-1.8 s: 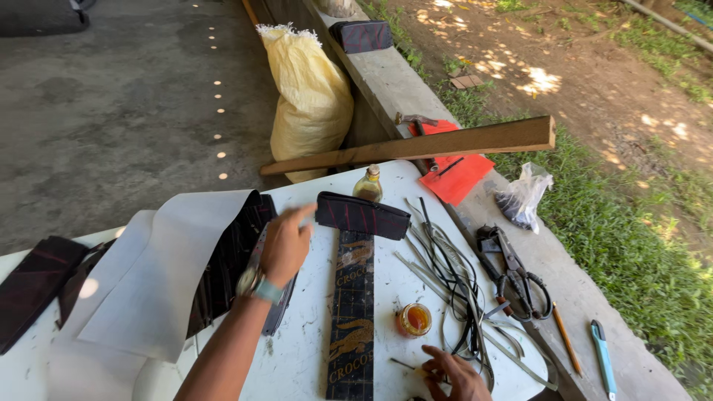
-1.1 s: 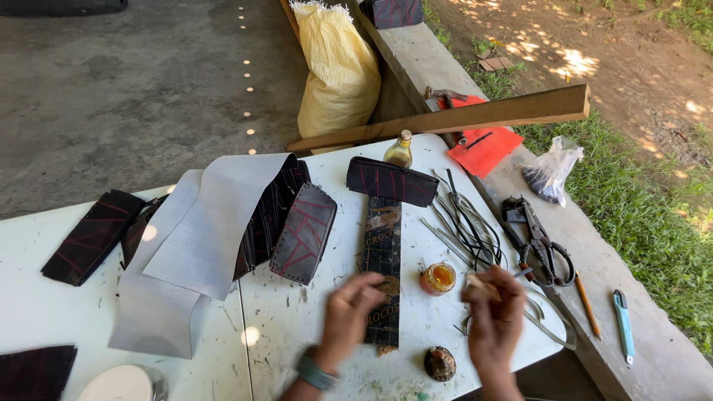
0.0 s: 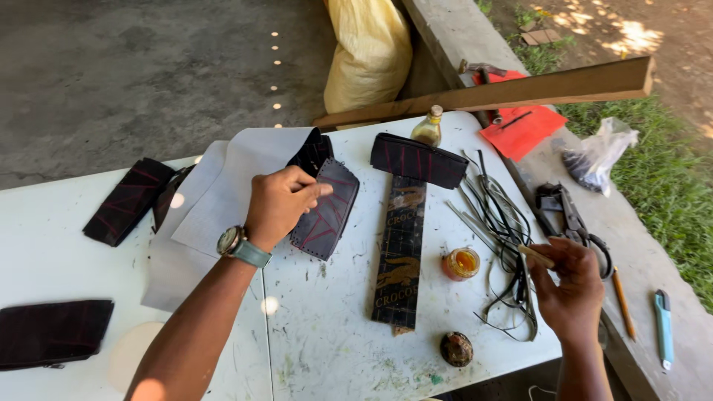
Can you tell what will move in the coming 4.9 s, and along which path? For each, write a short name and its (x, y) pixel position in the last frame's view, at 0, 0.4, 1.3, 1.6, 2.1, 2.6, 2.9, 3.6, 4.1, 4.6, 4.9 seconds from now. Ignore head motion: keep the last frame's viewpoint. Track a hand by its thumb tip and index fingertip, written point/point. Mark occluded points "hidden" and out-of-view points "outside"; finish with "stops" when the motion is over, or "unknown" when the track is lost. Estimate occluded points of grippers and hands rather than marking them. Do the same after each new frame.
black wallet with red stitching: (329, 213) (329, 193) (384, 246) (382, 289) (368, 317) (361, 319) (376, 326) (401, 338) (397, 338) (360, 312) (360, 312)
small awl with pale wooden handle: (528, 252) (518, 260) (537, 264) (494, 248) (500, 249) (489, 254) (514, 274) (474, 298) (483, 301) (489, 264) (483, 265)
left hand: (324, 197)/(318, 189) (352, 233)/(355, 228) (360, 236)/(341, 235) (359, 277)/(345, 251) (354, 289)/(355, 273) (339, 301)/(343, 295) (362, 299)/(364, 279) (393, 316)/(400, 284) (391, 316)/(390, 287) (345, 305)/(335, 292) (346, 313)/(340, 297)
right hand: (530, 260)/(552, 242) (523, 270)/(547, 252) (545, 270)/(561, 257) (503, 257)/(519, 243) (504, 255)/(522, 230) (481, 253)/(496, 231) (519, 274)/(528, 259) (485, 306)/(514, 280) (497, 314)/(529, 281) (484, 264)/(496, 243) (477, 262)/(487, 243)

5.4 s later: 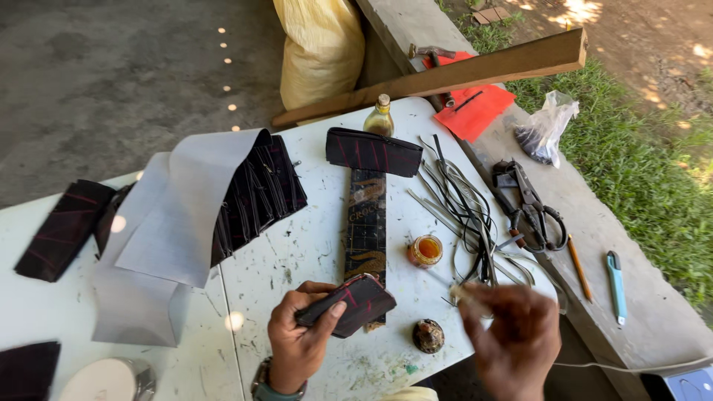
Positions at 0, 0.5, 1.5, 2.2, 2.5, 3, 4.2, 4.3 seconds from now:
black wallet with red stitching: (351, 305) (347, 304) (330, 305) (347, 347) (352, 350) (348, 353) (343, 300) (344, 301)
small awl with pale wooden handle: (459, 293) (427, 321) (456, 248) (448, 303) (431, 307) (431, 306) (436, 308) (425, 308)
left hand: (339, 303)/(327, 306) (347, 304)/(333, 308) (328, 306)/(315, 300) (344, 319)/(351, 288) (350, 322)/(356, 292) (350, 324)/(358, 295) (343, 302)/(328, 298) (343, 302)/(329, 298)
right hand: (464, 308)/(506, 290) (430, 336)/(475, 325) (449, 247)/(455, 230) (466, 313)/(492, 291) (448, 318)/(477, 295) (451, 319)/(480, 302) (441, 324)/(476, 322) (431, 328)/(460, 327)

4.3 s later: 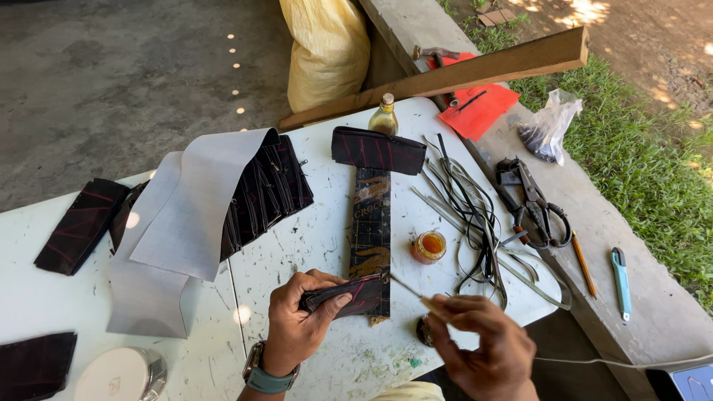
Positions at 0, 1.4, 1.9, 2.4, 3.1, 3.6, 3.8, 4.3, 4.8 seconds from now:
black wallet with red stitching: (346, 295) (298, 281) (343, 280) (344, 277) (313, 265) (309, 279) (306, 279) (324, 277) (324, 279)
small awl with pale wooden handle: (426, 301) (479, 246) (495, 285) (497, 298) (461, 331) (433, 347) (430, 346) (418, 315) (430, 319)
left hand: (346, 296)/(331, 292) (314, 308)/(305, 272) (348, 296)/(353, 275) (348, 299)/(358, 279) (332, 295)/(331, 267) (333, 309)/(326, 276) (330, 311)/(325, 280) (331, 300)/(339, 280) (329, 296)/(339, 277)
right hand: (431, 320)/(459, 318) (482, 266)/(488, 251) (439, 301)/(469, 288) (439, 319)/(470, 306) (455, 328)/(473, 312) (437, 328)/(445, 310) (438, 324)/(444, 306) (416, 315)/(440, 296) (420, 306)/(450, 299)

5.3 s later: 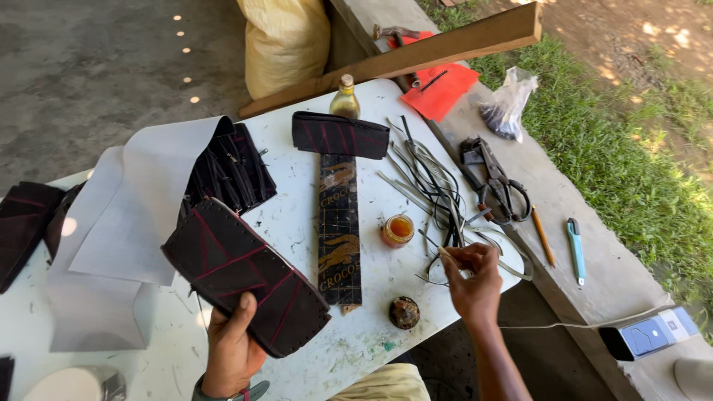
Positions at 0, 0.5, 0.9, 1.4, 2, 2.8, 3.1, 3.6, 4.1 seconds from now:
black wallet with red stitching: (247, 276) (246, 287) (285, 304) (328, 317) (345, 340) (313, 294) (313, 294) (320, 291) (304, 287)
small awl with pale wooden handle: (440, 251) (408, 244) (408, 244) (408, 244) (408, 244) (408, 244) (408, 244) (408, 244) hidden
left hand: (247, 301)/(248, 277) (279, 319)/(265, 286) (275, 311)/(275, 290) (328, 312)/(325, 300) (345, 345)/(348, 324) (296, 301)/(302, 284) (303, 303)/(301, 287) (310, 298)/(306, 282) (298, 293)/(292, 281)
right hand: (449, 259)/(468, 251) (424, 250)/(418, 224) (423, 250)/(401, 240) (439, 309)/(415, 276) (388, 337)/(348, 298) (409, 259)/(407, 233) (405, 248)/(399, 230) (380, 316)/(364, 260) (408, 258)/(406, 227)

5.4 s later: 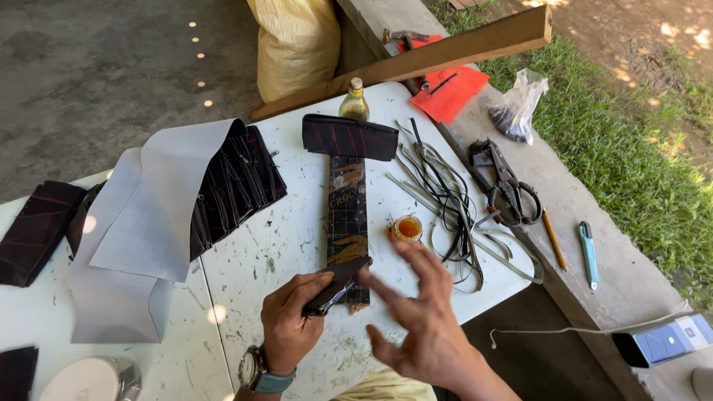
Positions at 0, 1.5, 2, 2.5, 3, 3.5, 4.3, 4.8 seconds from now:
black wallet with red stitching: (338, 284) (313, 291) (318, 292) (328, 294) (333, 304) (333, 307) (332, 300) (302, 298)
left hand: (322, 292)/(325, 276) (311, 309)/(318, 286) (308, 307)/(311, 283) (317, 299)/(316, 287) (339, 308)/(338, 293) (327, 310)/(329, 294) (316, 308)/(321, 291) (301, 309)/(293, 294)
right hand: (371, 340)/(361, 288) (373, 333)/(358, 290) (378, 319)/(366, 267) (418, 249)/(413, 233) (379, 341)/(351, 296) (379, 337)/(358, 293) (366, 364)/(354, 315) (418, 253)/(419, 225)

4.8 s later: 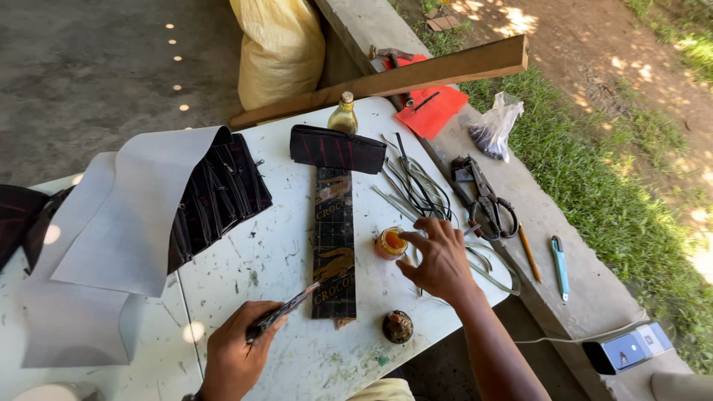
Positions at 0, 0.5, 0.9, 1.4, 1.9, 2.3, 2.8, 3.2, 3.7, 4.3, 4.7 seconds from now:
black wallet with red stitching: (281, 311) (270, 310) (310, 309) (311, 312) (312, 318) (317, 321) (314, 318) (313, 329) (307, 329) (307, 326) (294, 309)
left hand: (279, 322)/(271, 307) (273, 330)/(261, 294) (304, 322)/(308, 288) (308, 325)/(315, 290) (309, 324)/(320, 292) (312, 328)/(324, 294) (294, 314)/(312, 298) (306, 319)/(312, 306) (298, 321)/(305, 310) (299, 317)/(314, 306) (290, 325)/(302, 294)
right hand: (399, 262)/(400, 234) (401, 266)/(400, 232) (412, 316)/(387, 258) (388, 317)/(363, 273) (359, 351)/(338, 309) (367, 356)/(347, 282) (395, 346)/(379, 301) (363, 346)/(349, 300) (385, 393)/(347, 343) (350, 359)/(327, 325) (400, 253)/(396, 236)

